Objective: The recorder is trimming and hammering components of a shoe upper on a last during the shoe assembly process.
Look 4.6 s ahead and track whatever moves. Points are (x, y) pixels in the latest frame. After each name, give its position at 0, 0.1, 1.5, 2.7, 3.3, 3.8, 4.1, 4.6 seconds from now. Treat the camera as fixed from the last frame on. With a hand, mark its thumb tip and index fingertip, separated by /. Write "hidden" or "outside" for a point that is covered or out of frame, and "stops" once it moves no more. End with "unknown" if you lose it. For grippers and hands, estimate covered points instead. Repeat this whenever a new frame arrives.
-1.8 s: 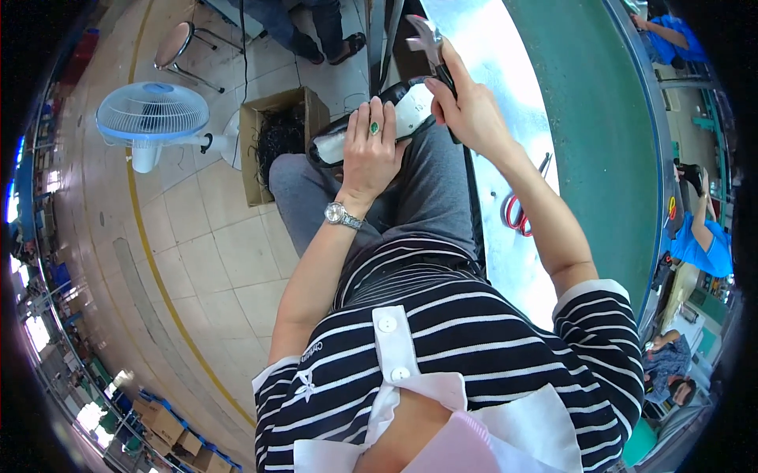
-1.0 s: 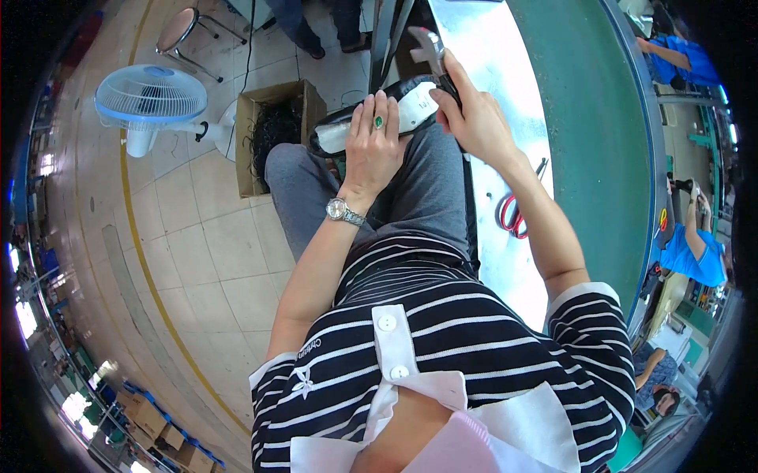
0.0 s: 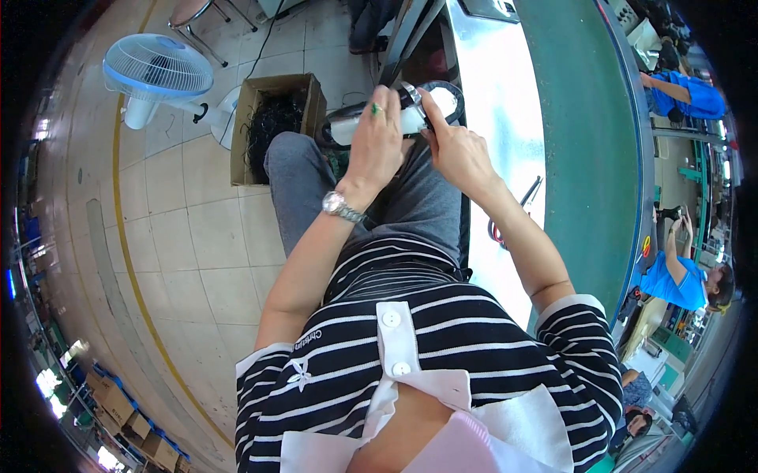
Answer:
black boot on a last with white insole: (396, 118) (391, 122) (387, 113) (369, 174) (365, 176) (328, 187) (345, 182) (353, 179)
metal lasting pliers with dark handles: (422, 112) (421, 111) (371, 114) (461, 199) (414, 209) (373, 214) (354, 206) (380, 218)
left hand: (399, 135)/(391, 98) (382, 138)/(378, 97) (357, 146)/(343, 105) (371, 216)/(395, 175) (373, 223)/(365, 180) (309, 199)/(308, 204) (331, 208)/(330, 210) (324, 181)/(336, 158)
right hand: (428, 130)/(426, 86) (428, 127)/(421, 84) (378, 141)/(375, 84) (457, 219)/(474, 172) (427, 232)/(415, 189) (387, 236)/(361, 193) (384, 217)/(341, 187) (400, 224)/(356, 201)

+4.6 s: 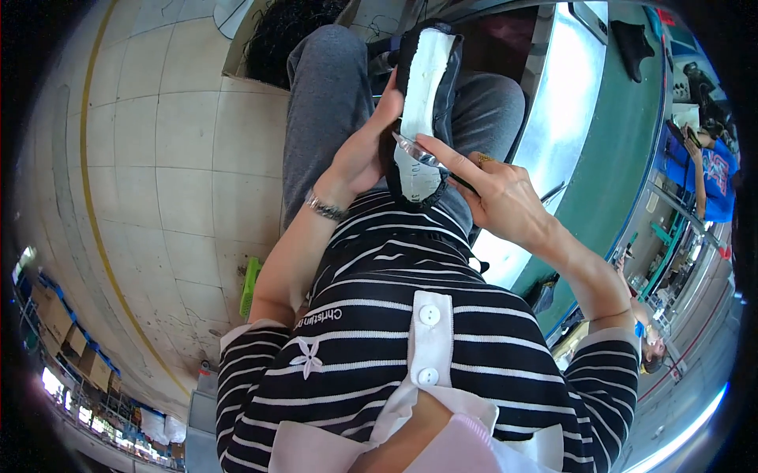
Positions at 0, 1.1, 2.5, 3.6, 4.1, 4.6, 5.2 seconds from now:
metal lasting pliers with dark handles: (443, 169) (441, 74) (444, 166) (424, 133) (455, 156) (410, 168) (424, 166)
left hand: (396, 100)/(400, 78) (419, 103)/(400, 62) (399, 123)/(399, 87) (402, 144)/(393, 95) (369, 123)/(399, 103) (411, 174)/(394, 117) (413, 197)/(413, 173)
right hand: (458, 184)/(426, 140) (450, 97)/(424, 49) (470, 172)/(421, 149) (435, 148)/(403, 91) (478, 163)/(404, 165) (445, 180)/(372, 162) (442, 192)/(387, 164)

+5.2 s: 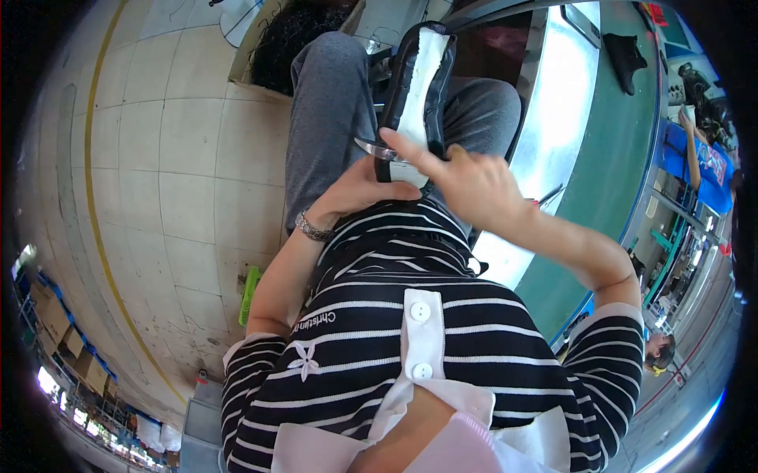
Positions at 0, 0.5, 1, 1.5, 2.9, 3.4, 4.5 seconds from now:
black boot on a last with white insole: (415, 109) (411, 108) (404, 109) (409, 108) (414, 111) (423, 155) (429, 182)
metal lasting pliers with dark handles: (417, 160) (402, 203) (420, 113) (453, 98) (521, 145) (463, 212) (511, 203)
left hand: (409, 195)/(409, 172) (408, 191)/(410, 171) (411, 196)/(411, 172) (415, 197)/(414, 168) (431, 149)/(409, 68) (402, 205)/(413, 105) (446, 212)/(410, 99)
right hand: (436, 186)/(380, 158) (428, 199)/(375, 176) (438, 135)/(401, 84) (460, 119)/(464, 62) (521, 145)/(500, 135) (457, 189)/(442, 213) (504, 176)/(500, 193)

